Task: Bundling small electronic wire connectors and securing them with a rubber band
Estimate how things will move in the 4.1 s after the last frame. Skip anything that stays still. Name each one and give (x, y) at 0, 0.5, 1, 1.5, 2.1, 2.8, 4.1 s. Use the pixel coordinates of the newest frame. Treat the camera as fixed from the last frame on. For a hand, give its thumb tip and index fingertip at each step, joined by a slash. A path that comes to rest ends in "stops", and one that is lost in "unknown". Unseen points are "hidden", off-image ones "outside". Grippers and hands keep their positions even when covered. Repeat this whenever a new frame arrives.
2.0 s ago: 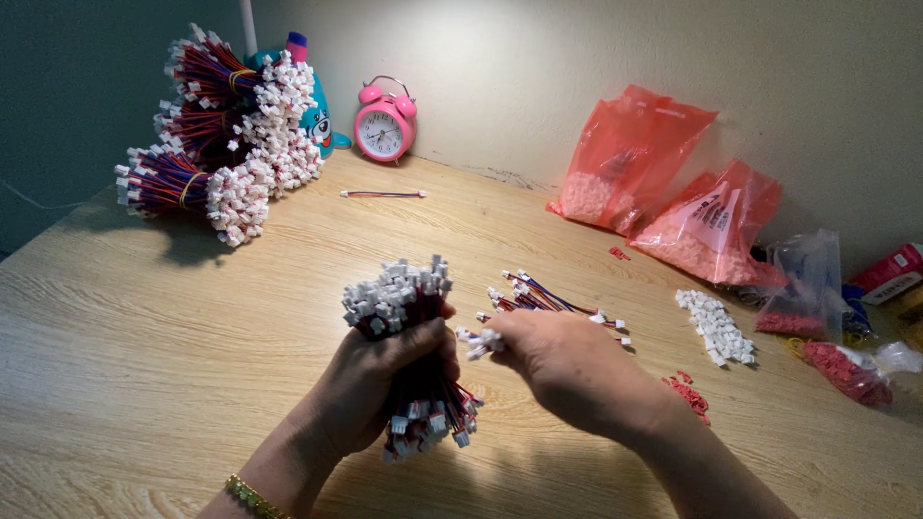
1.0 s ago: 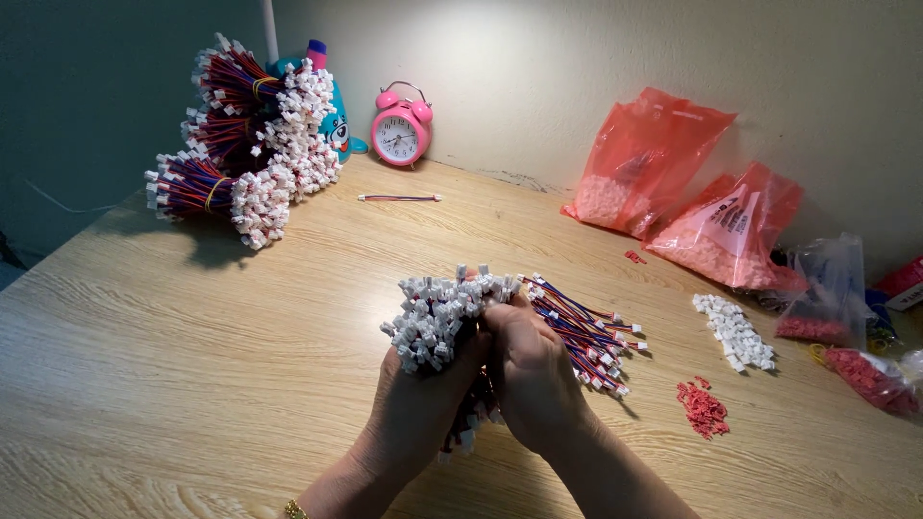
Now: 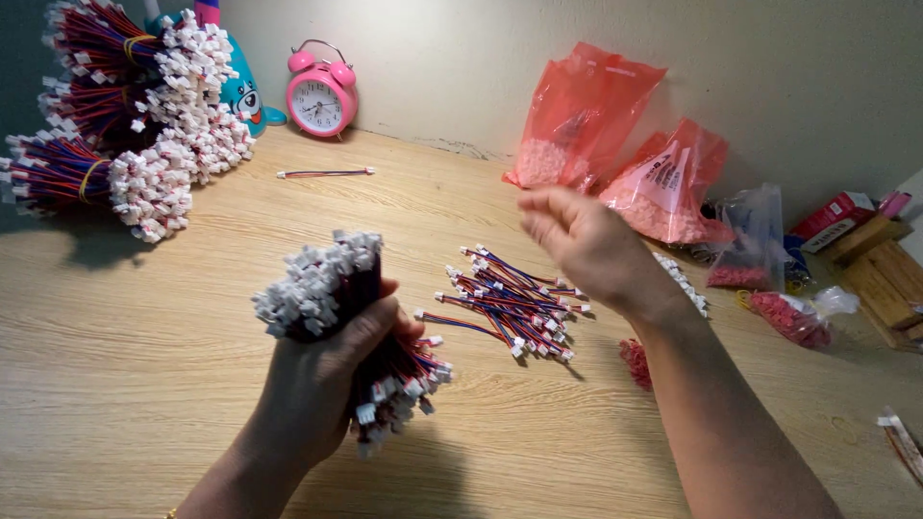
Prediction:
large bundle of connector wires: (350, 334) (347, 334) (341, 331) (327, 327) (375, 348) (371, 338) (336, 328)
small bunch of connector wires: (519, 285) (503, 291) (511, 263) (486, 313) (466, 283) hidden hidden
small bunch of connector wires: hidden hidden (522, 309) (522, 309) (522, 309) (522, 309) (502, 279)
left hand: (390, 307)/(392, 285) (376, 297)/(377, 285) (370, 291)/(376, 280) (354, 293)/(368, 277) (405, 321)/(410, 303) (410, 327)/(407, 310) (375, 302)/(369, 282)
right hand: (524, 225)/(516, 206) (510, 302)/(526, 305) (521, 275)/(535, 300) (498, 330)/(490, 326) (455, 271)/(434, 284) (373, 338)/(370, 269) (507, 291)/(518, 296)

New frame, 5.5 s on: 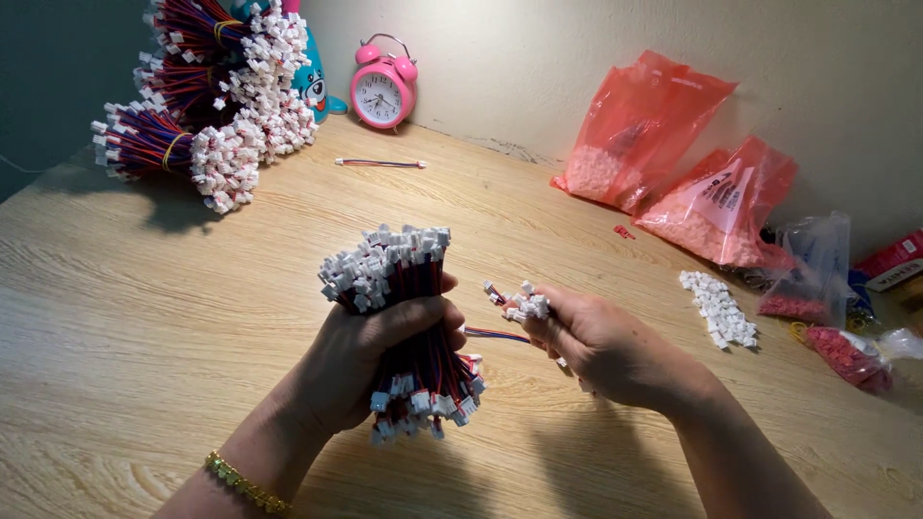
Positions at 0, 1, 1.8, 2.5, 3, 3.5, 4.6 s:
large bundle of connector wires: (404, 329) (443, 343) (389, 309) (427, 330) (433, 326) (373, 286) (379, 296)
small bunch of connector wires: (538, 317) (514, 305) (554, 351) (513, 282) (487, 284) hidden hidden
small bunch of connector wires: (505, 329) (505, 329) (505, 329) (505, 329) (505, 329) (516, 317) (574, 305)
left hand: (440, 311)/(451, 284) (487, 343)/(469, 328) (437, 293)/(430, 260) (474, 328)/(468, 308) (476, 328)/(469, 293) (416, 267)/(407, 260) (420, 269)/(409, 254)
right hand: (519, 320)/(533, 345) (495, 260)/(473, 252) (550, 350)/(534, 317) (492, 268)/(481, 266) (480, 292)/(470, 235) (496, 353)/(527, 296) (580, 283)/(580, 264)

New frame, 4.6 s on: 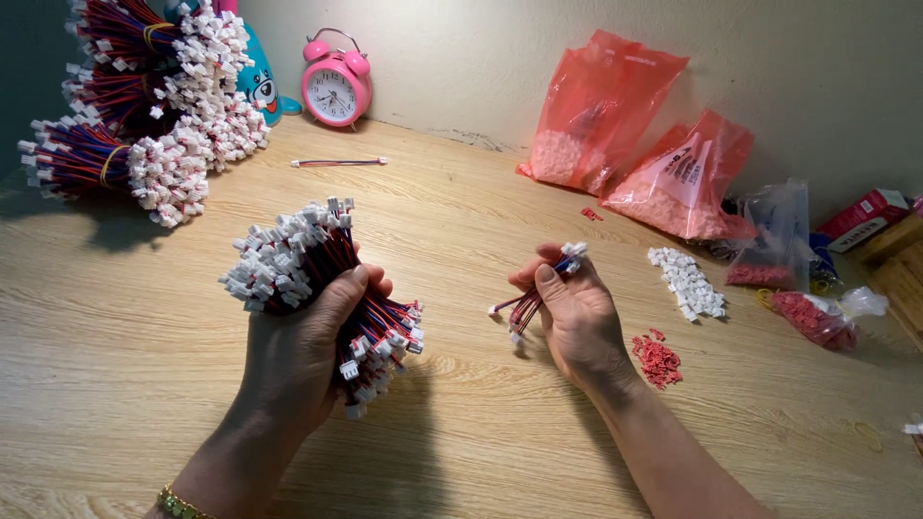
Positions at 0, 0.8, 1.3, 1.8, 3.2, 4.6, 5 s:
large bundle of connector wires: (332, 300) (370, 317) (358, 313) (359, 309) (460, 446) hidden hidden
small bunch of connector wires: (537, 293) (477, 252) (389, 252) hidden hidden hidden hidden
yellow rubber band: (865, 437) (865, 437) (865, 437) (865, 437) (865, 437) (863, 425) (835, 418)
left hand: (373, 269)/(362, 254) (413, 303)/(408, 296) (400, 295)/(396, 304) (402, 295)/(390, 283) (431, 382)/(453, 344) unknown
right hand: (543, 270)/(542, 251) (481, 245)/(460, 249) (402, 287)/(418, 226) (402, 274)/(405, 220) outside/(762, 362) (872, 451)/(877, 442) (862, 424)/(848, 430)

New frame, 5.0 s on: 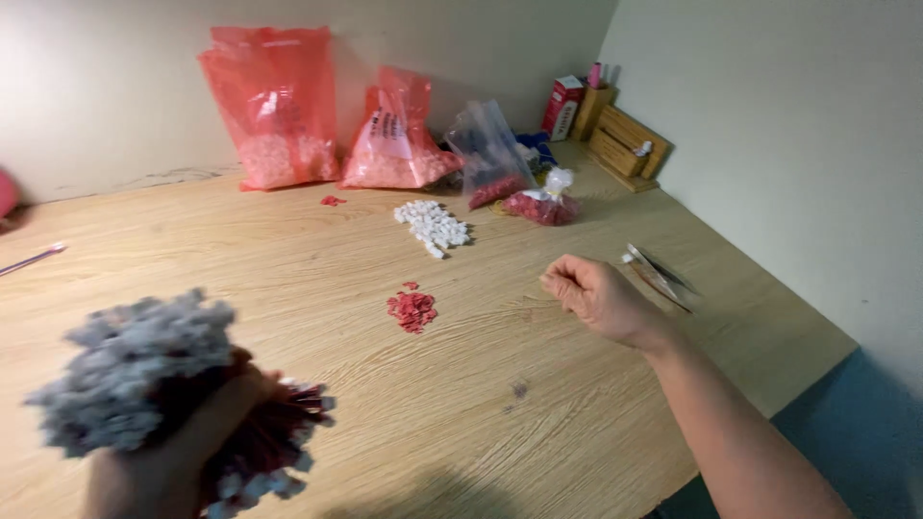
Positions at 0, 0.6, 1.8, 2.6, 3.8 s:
large bundle of connector wires: hidden (231, 517) outside outside outside
yellow rubber band: (542, 288) (312, 489) hidden outside outside
right hand: (552, 285)/(552, 292) (337, 455)/(338, 465) outside/(237, 413) outside (363, 482)/(272, 442)

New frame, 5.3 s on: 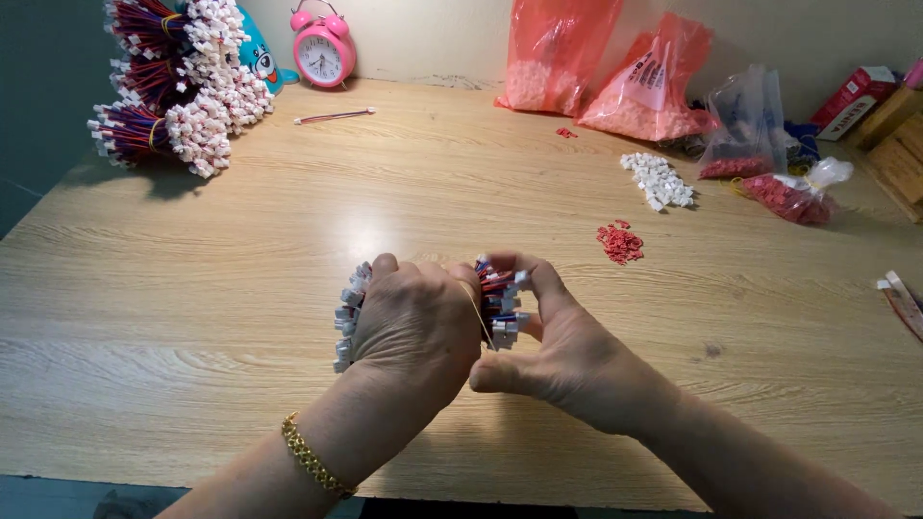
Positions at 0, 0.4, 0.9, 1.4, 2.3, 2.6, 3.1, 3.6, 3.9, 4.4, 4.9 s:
large bundle of connector wires: (440, 308) (447, 275) (483, 310) (527, 299) (481, 331) (480, 290) (477, 295) (423, 279) (416, 276) (400, 264) (451, 250)
yellow rubber band: (477, 313) (450, 282) (489, 285) (531, 287) (503, 284) (493, 284) (492, 296) (418, 271) (409, 268) (394, 244) (455, 229)
left hand: (454, 309)/(450, 297) (457, 316)/(452, 270) (521, 297)/(509, 315) (419, 291)/(443, 239) (511, 293)/(511, 299) (490, 259)/(505, 263) (495, 273)/(501, 256) (372, 219)/(425, 193) (351, 216)/(427, 171) (331, 200)/(429, 186) (441, 205)/(471, 241)
right hand: (473, 375)/(485, 265) (464, 318)/(512, 214) (455, 269)/(469, 216) (543, 252)/(538, 220) (478, 261)/(448, 240) (499, 190)/(469, 112) (475, 125)/(453, 54) (477, 227)/(450, 221) (508, 212)/(450, 228) (427, 301)/(438, 223) (473, 287)/(477, 221)

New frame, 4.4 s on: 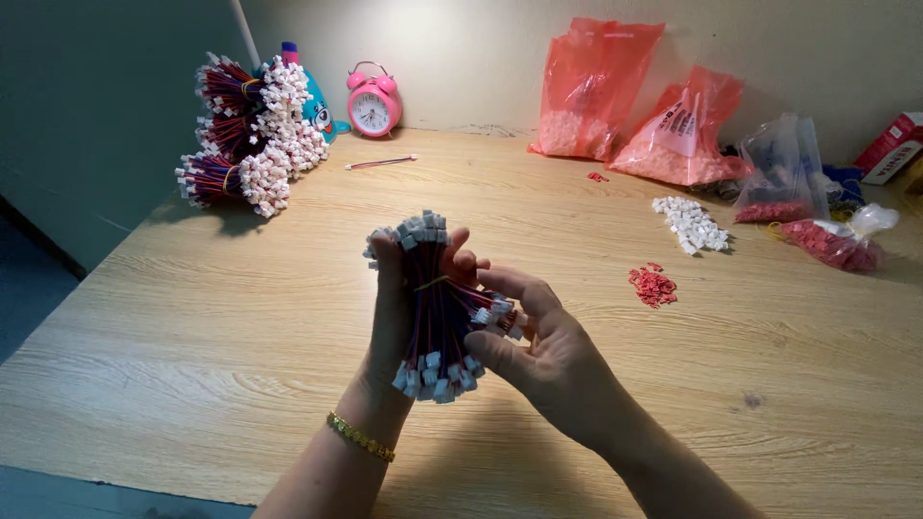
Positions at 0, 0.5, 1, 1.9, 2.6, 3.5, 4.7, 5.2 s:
large bundle of connector wires: (437, 303) (483, 290) (497, 277) (500, 276) (493, 277) (535, 293) (524, 298) (472, 233)
yellow rubber band: (431, 284) (487, 270) (498, 259) (496, 256) hidden hidden hidden (469, 222)
left hand: (378, 244)/(465, 231) (475, 248)/(503, 281) (484, 240)/(523, 269) (475, 240)/(530, 265) (465, 239)/(516, 252) (551, 312)/(556, 339) (531, 297)/(529, 312) (446, 185)/(488, 195)
right hand: (461, 339)/(472, 267) (504, 326)/(508, 264) (516, 311)/(521, 251) (519, 309)/(538, 245) (507, 341)/(538, 247) (567, 292)/(577, 224) (622, 180)/(565, 144) (512, 134)/(492, 132)

